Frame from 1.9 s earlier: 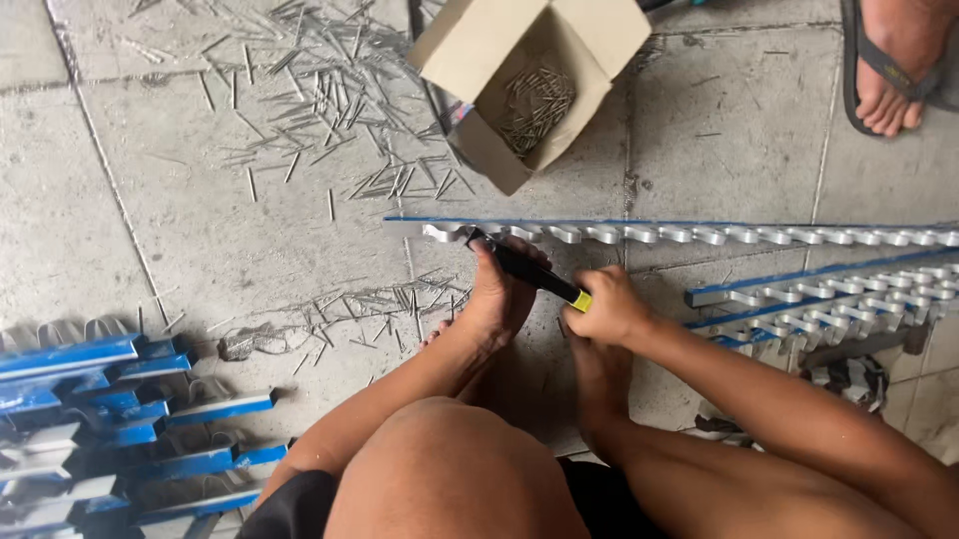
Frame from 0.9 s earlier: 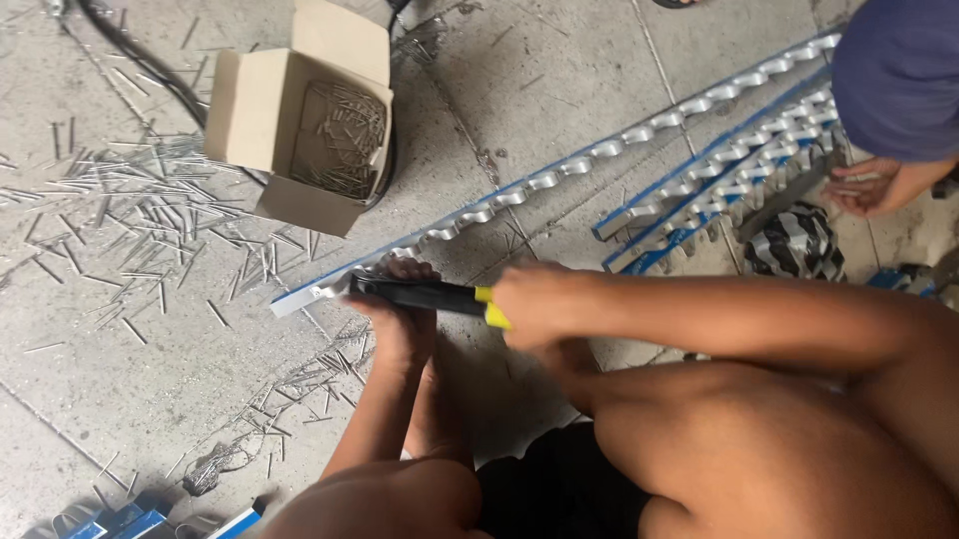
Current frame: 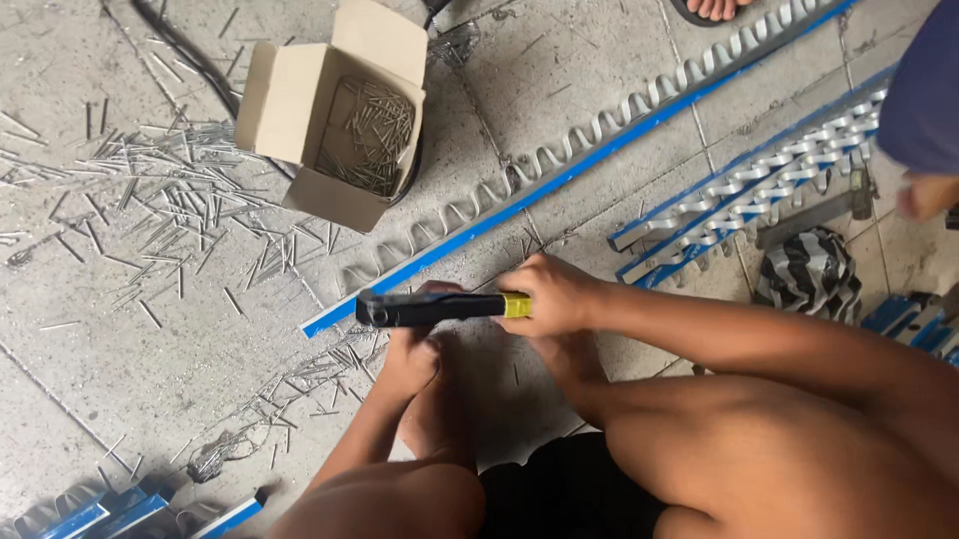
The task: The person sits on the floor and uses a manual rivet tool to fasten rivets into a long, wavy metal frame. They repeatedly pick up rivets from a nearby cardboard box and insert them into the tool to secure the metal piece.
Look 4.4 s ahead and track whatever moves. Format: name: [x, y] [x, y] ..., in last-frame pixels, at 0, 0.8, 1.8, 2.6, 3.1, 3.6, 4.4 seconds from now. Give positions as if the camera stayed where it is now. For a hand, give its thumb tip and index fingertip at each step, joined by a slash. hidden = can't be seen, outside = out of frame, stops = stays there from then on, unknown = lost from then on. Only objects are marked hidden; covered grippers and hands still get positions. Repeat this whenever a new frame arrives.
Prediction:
black hand riveter with yellow grips: [442, 308] [439, 394] [439, 356] [436, 323] [440, 275] [382, 341] [299, 355]
blue metal rail with wavy strip: [584, 156] [458, 242] hidden outside hidden hidden hidden
blue metal rail with wavy strip: [764, 159] [764, 159] [764, 159] [764, 159] [764, 159] [764, 159] [845, 95]
left hand: [437, 351]/[456, 293] [227, 447]/[203, 417] outside outside [437, 389]/[429, 360] [341, 319]/[351, 283] [412, 356]/[379, 361]
right hand: [501, 322]/[514, 308] [496, 356]/[500, 334] [482, 371]/[491, 356] [480, 348]/[491, 331] [522, 278]/[522, 271] [505, 329]/[501, 314] [651, 220]/[627, 225]

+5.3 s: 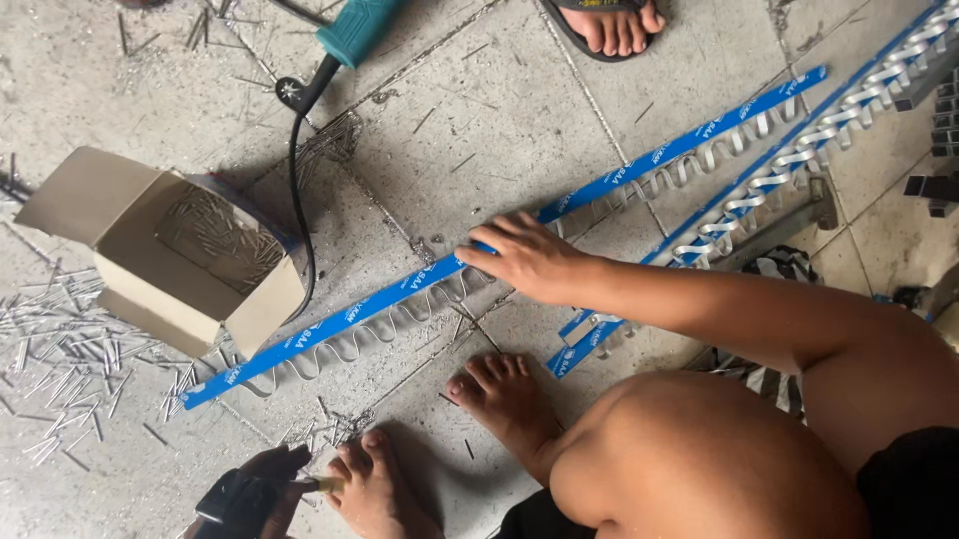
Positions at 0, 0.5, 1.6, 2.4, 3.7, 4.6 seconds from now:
black hand riveter with yellow grips: [247, 497] [258, 537] outside outside outside [354, 447]
blue metal rail with wavy strip: [517, 235] [366, 328] [104, 518] [51, 537] outside outside
left hand: [378, 441]/[377, 444] [381, 442]/[373, 445] outside outside outside [379, 477]/[343, 446]
right hand: [517, 256]/[459, 253] [346, 336]/[310, 346] [327, 359]/[277, 354] [329, 349]/[303, 346] [266, 299]/[270, 292] [219, 248]/[203, 234]

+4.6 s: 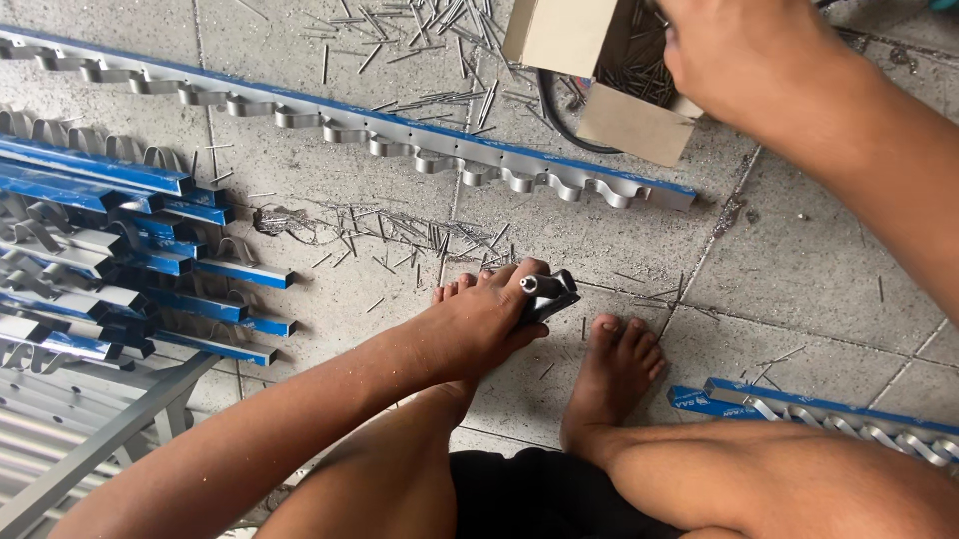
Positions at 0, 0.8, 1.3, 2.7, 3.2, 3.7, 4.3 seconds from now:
black hand riveter with yellow grips: [545, 296] [569, 286] [640, 213] [722, 123] [694, 313] [670, 302] [665, 279]
blue metal rail with wavy strip: [307, 117] [307, 117] [307, 117] [307, 117] [341, 110] [350, 135] [352, 128]
small silver rivet: hidden [563, 242] hidden hidden [627, 232] hidden hidden
left hand: [541, 338]/[536, 287] [553, 325]/[567, 247] [649, 211]/[638, 141] [733, 86]/outside [543, 189]/[550, 162] [556, 192]/[554, 184] [560, 218]/[570, 172]
right hand: [683, 37]/[688, 10] [562, 249]/[536, 229] [581, 359]/[578, 252] [608, 265]/[593, 225] [720, 377]/[689, 379] [682, 345]/[670, 363] [676, 322]/[698, 310]

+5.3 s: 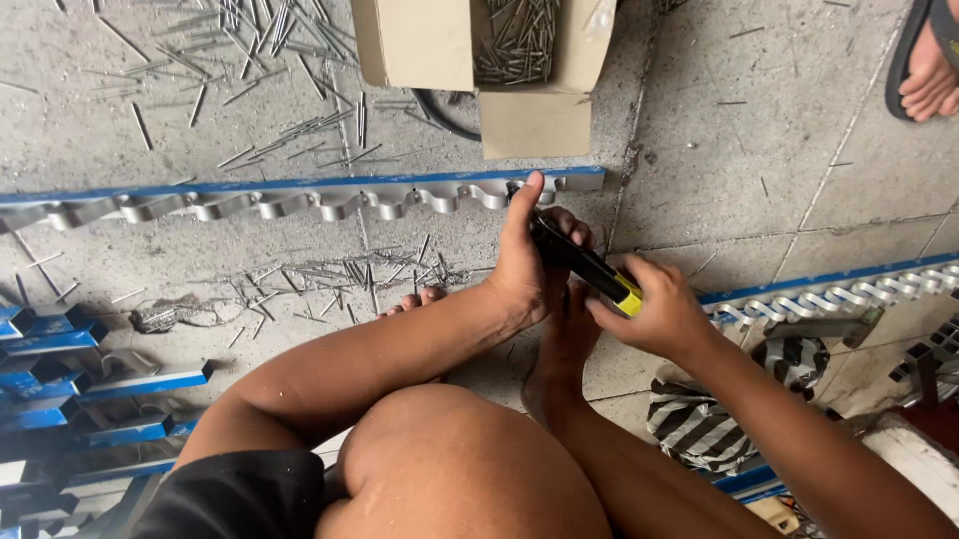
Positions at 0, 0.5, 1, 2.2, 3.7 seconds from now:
black hand riveter with yellow grips: [575, 260] [588, 277] [572, 246] [595, 236] [590, 239]
blue metal rail with wavy strip: [240, 202] [229, 200] [215, 191] [164, 238] [164, 238]
left hand: [534, 173]/[567, 228] [545, 179]/[566, 233] [529, 167]/[560, 223] [599, 185]/[607, 210] [583, 196]/[606, 215]
right hand: [594, 304]/[612, 275] [635, 361]/[637, 268] [589, 280]/[608, 274] [593, 271]/[617, 273] [588, 282]/[617, 288]

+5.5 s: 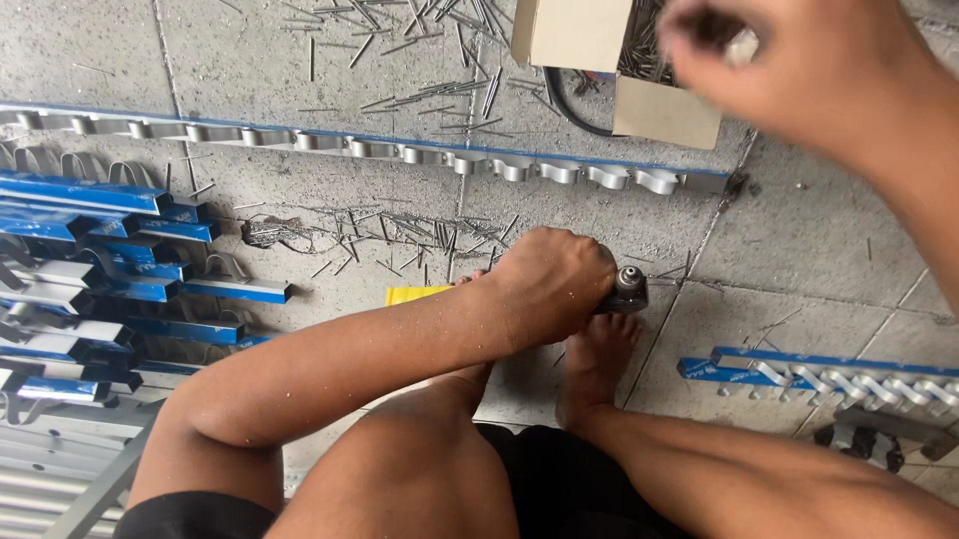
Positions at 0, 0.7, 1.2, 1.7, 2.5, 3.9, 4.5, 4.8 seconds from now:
black hand riveter with yellow grips: [617, 292] [625, 286] [627, 284] [622, 274] [592, 207] [661, 243] [658, 232] [646, 254]
blue metal rail with wavy strip: [330, 144] [330, 144] [330, 144] [330, 144] [330, 144] [330, 144] [330, 144] [389, 138]
small silver rivet: hidden [643, 265] [635, 260] [630, 239] hidden hidden hidden hidden
left hand: [579, 284]/[582, 284] [583, 291]/[592, 275] [583, 293]/[596, 276] [581, 291]/[593, 265] [651, 240]/[625, 198] [551, 241]/[559, 176] [638, 163]/[682, 204] [595, 168]/[641, 210]
right hand: [684, 36]/[688, 41] [648, 241]/[643, 234] [633, 235]/[631, 222] [634, 222]/[627, 206] [666, 259]/[640, 148] [654, 299]/[677, 297] [666, 269]/[688, 272] [694, 329]/[712, 262]

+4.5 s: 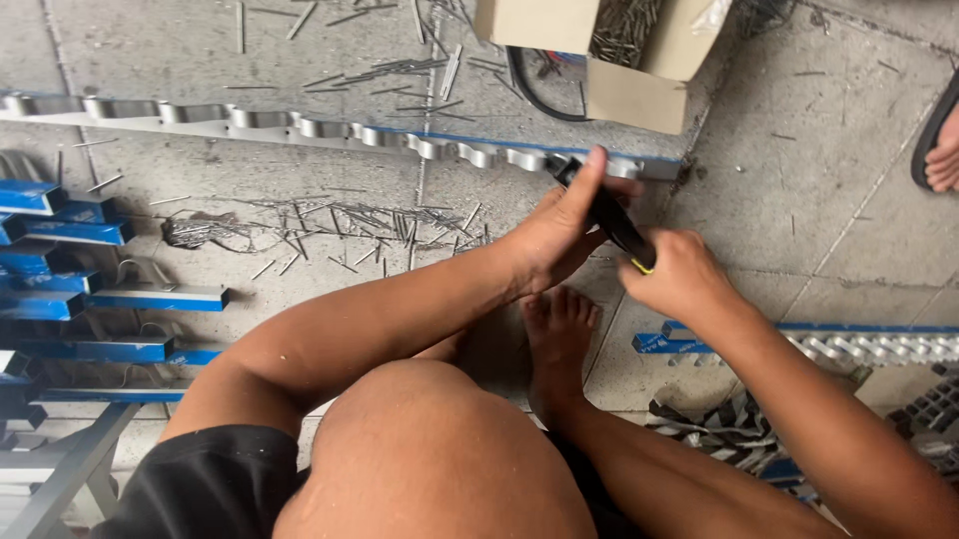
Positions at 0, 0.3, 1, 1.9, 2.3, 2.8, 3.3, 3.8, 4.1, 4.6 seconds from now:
black hand riveter with yellow grips: [614, 222] [608, 245] [613, 237] [610, 233] [614, 233] [573, 267] [562, 300] [553, 305] [533, 297] [521, 325]
blue metal rail with wavy strip: [292, 126] [339, 129] [350, 123] [346, 123] [329, 137] [329, 137] [269, 143] [314, 131] stops
left hand: [599, 155]/[638, 194] [557, 160]/[601, 201] [571, 152]/[621, 204] [581, 148]/[630, 207] [656, 245]/[644, 217] [582, 315]/[578, 240] [576, 344]/[576, 275] [560, 355]/[545, 307] [520, 333]/[519, 282] [510, 353]/[515, 305]
right hand: [621, 256]/[641, 258] [656, 316]/[668, 250] [602, 340]/[637, 259] [608, 278]/[632, 281] [623, 287]/[632, 301] [638, 260]/[631, 234] [623, 200]/[635, 178] [689, 219]/[693, 172] [668, 15]/[664, 6] [661, 20]/[647, 20]

